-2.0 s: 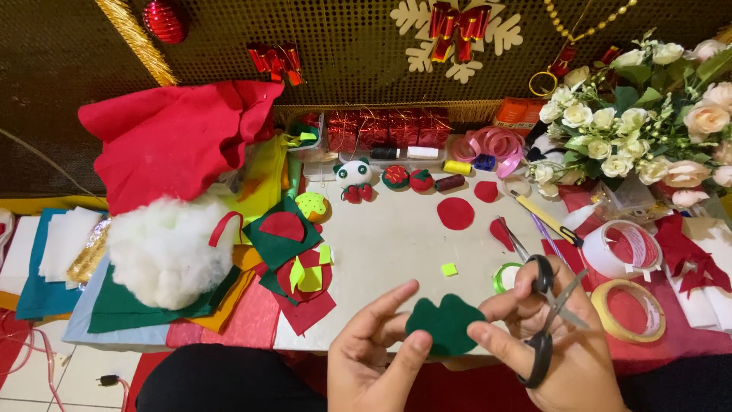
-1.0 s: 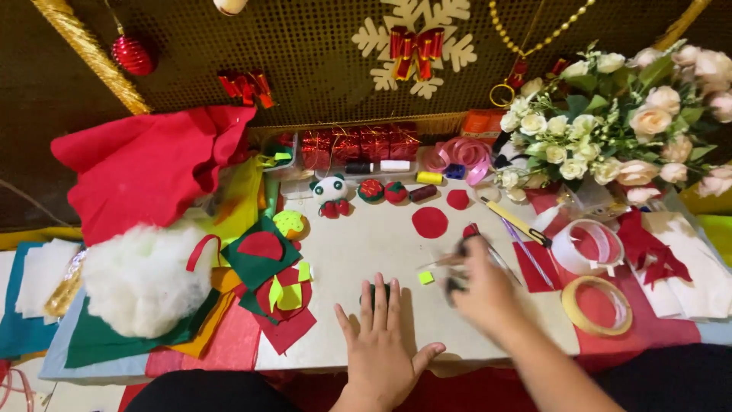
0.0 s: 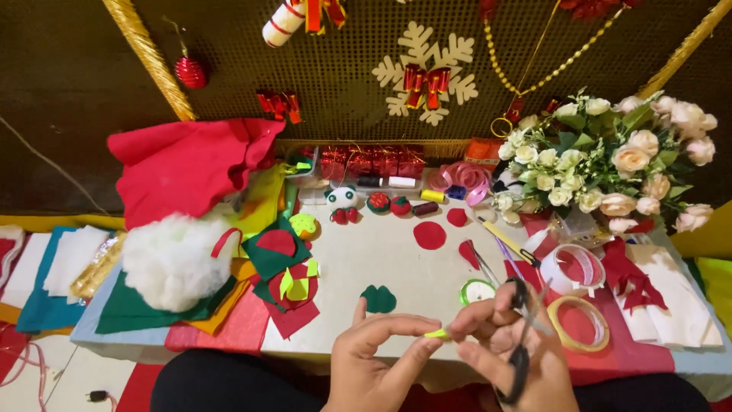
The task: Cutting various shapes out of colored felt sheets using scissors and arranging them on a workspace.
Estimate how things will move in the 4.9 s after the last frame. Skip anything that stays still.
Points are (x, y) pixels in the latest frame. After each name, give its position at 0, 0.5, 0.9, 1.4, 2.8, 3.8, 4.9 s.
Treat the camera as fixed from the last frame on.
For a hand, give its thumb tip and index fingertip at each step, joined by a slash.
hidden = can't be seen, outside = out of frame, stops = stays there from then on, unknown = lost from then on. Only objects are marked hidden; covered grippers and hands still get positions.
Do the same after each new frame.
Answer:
black-handled scissors: (524, 334) (557, 378) (568, 377) (588, 376) outside (572, 411) outside
small neon yellow felt piece: (437, 334) (461, 372) (469, 389) (490, 390) outside outside outside
neon yellow felt square scrap: hidden hidden (454, 380) (340, 287) (314, 288) stops
left hand: (436, 347)/(433, 344) (446, 383)/(457, 375) (446, 397)/(447, 386) (337, 293)/(331, 282) outside outside outside/(435, 399)
right hand: (467, 352)/(497, 311) (479, 383)/(537, 342) (491, 394)/(533, 344) (511, 398)/(546, 349) outside/(542, 377) outside/(533, 379) outside/(547, 392)

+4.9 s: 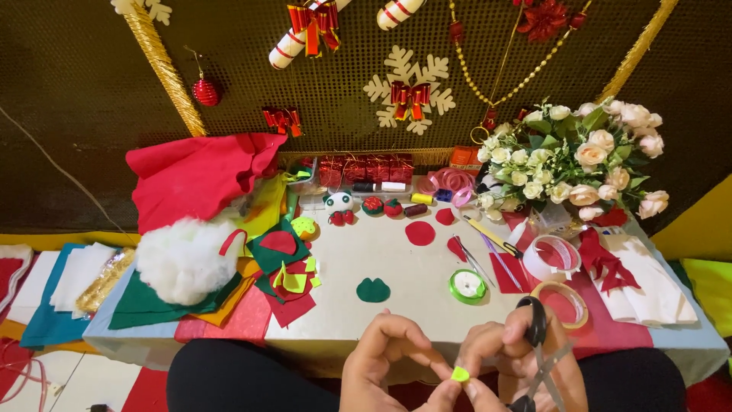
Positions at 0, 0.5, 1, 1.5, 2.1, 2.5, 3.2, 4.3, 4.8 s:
black-handled scissors: (540, 357) (524, 355) (485, 384) (491, 396) (494, 390) (450, 326) (432, 335) (467, 302) (477, 305)
small neon yellow felt piece: (460, 374) (447, 356) (447, 364) (456, 374) (449, 356) (418, 291) (409, 299) (422, 312) (415, 313)
left hand: (453, 383)/(420, 346) (434, 367)/(396, 332) (436, 378)/(377, 343) (442, 388)/(381, 348) (437, 373)/(380, 341) (409, 295)/(382, 283) (402, 303)/(380, 292) (417, 315)/(388, 299) (412, 320)/(388, 298)
right hand: (478, 387)/(511, 334) (514, 362)/(471, 350) (503, 401)/(515, 396) outside/(527, 404) (523, 411)/(527, 396) (431, 345)/(469, 352) (416, 350)/(438, 355) (433, 318)/(454, 288) (427, 313)/(460, 288)

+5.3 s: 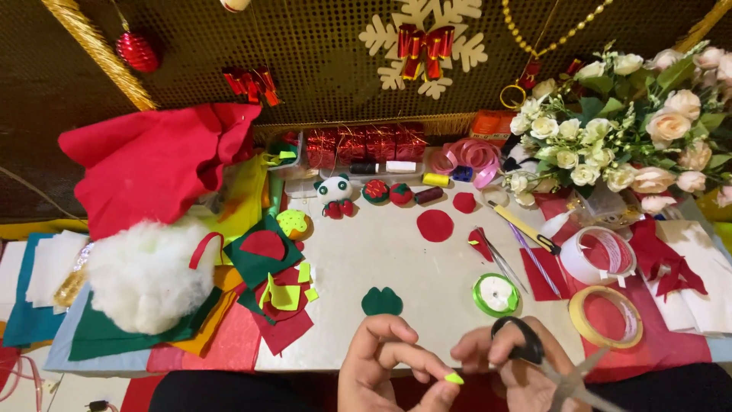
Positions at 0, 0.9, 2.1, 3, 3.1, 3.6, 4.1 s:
black-handled scissors: (551, 375) outside outside outside outside outside outside
small neon yellow felt piece: (454, 378) outside outside outside outside outside outside
left hand: (452, 385)/(409, 335) outside/(447, 367) outside/(437, 410) outside outside outside outside
right hand: (514, 367)/(499, 357) outside/(564, 382) outside outside outside outside/(574, 406) outside

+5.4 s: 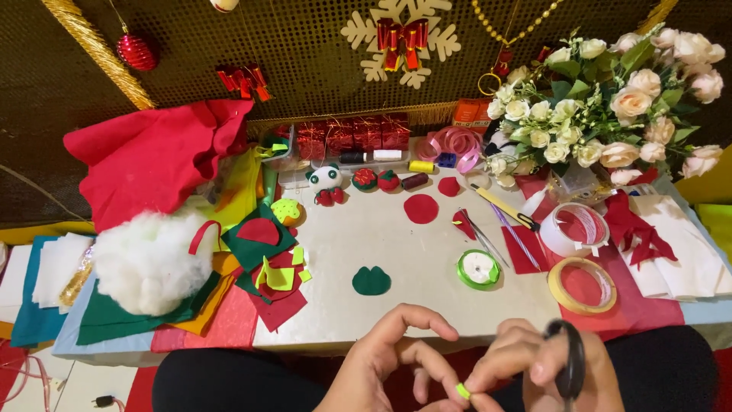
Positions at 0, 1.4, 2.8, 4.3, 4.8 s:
black-handled scissors: (568, 366) (485, 334) (466, 360) (502, 364) (539, 361)
small neon yellow felt piece: (463, 391) (426, 332) (433, 338) (458, 364) (469, 362)
left hand: (461, 402)/(451, 334) (422, 345)/(425, 338) (428, 350)/(423, 345) (451, 371)/(444, 372) (462, 377)/(455, 357)
right hand: (482, 400)/(538, 366) (449, 352)/(447, 296) (459, 394)/(501, 370) (471, 382)/(471, 372) (483, 369)/(488, 369)

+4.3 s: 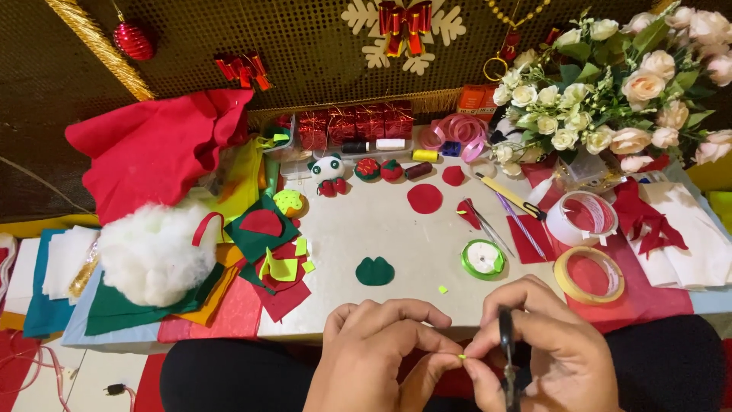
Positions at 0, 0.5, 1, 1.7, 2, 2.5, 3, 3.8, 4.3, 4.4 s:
black-handled scissors: (507, 357) (545, 353) (474, 354) (467, 360) (471, 362) (483, 360) (544, 359) (566, 369) (511, 364) (490, 365)
small neon yellow felt piece: (461, 357) (473, 354) (452, 353) (452, 356) (452, 355) (454, 351) (457, 360) (489, 366) (467, 362) (467, 360)
left hand: (453, 364)/(446, 365) (465, 371)/(458, 350) (452, 357)/(445, 356) (452, 359)/(441, 355) (450, 359)/(439, 358) (450, 364)/(440, 362) (462, 366)/(445, 371) (473, 385)/(470, 355) (464, 367)/(463, 364) (464, 366)/(462, 359)
right hand: (474, 375)/(474, 365) (487, 361)/(492, 361) (461, 359)/(457, 362) (463, 364)/(480, 378) (479, 366)/(492, 377) (497, 378)/(513, 377) (514, 389)/(524, 364) (501, 379)/(504, 374) (492, 379)/(491, 374) (490, 376)/(502, 368)

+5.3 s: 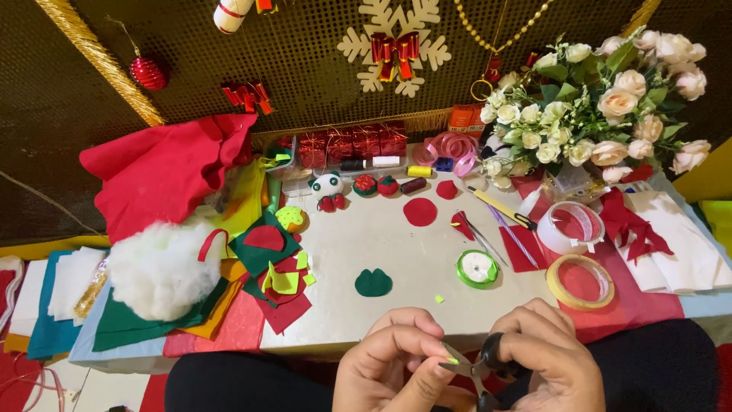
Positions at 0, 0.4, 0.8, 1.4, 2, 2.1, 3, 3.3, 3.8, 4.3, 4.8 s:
black-handled scissors: (480, 372) (485, 373) (494, 376) (568, 371) (561, 378) (564, 371) (498, 393) (497, 396) (503, 395) (506, 392) (510, 387)
small neon yellow felt piece: (453, 360) (454, 365) (460, 369) (461, 376) (484, 381) (485, 374) (456, 398) (458, 399) (465, 399) (467, 393) (453, 373)
left hand: (449, 365)/(443, 357) (447, 365)/(439, 364) (451, 367)/(441, 372) (457, 379)/(447, 378) (457, 392)/(459, 352) (453, 384)/(453, 358) (469, 390)/(450, 400) (468, 389)/(451, 398) (466, 393)/(452, 397) (465, 391)/(453, 399) (449, 376)/(447, 376)
right hand: (482, 387)/(503, 381) (474, 388)/(508, 383) (503, 411)/(521, 381) (510, 389)/(511, 383) (496, 394)/(498, 394) (497, 387)/(499, 386) (497, 391)/(515, 398) (519, 399)/(526, 393) (517, 401)/(541, 395) outside/(543, 392) (495, 398)/(513, 398)

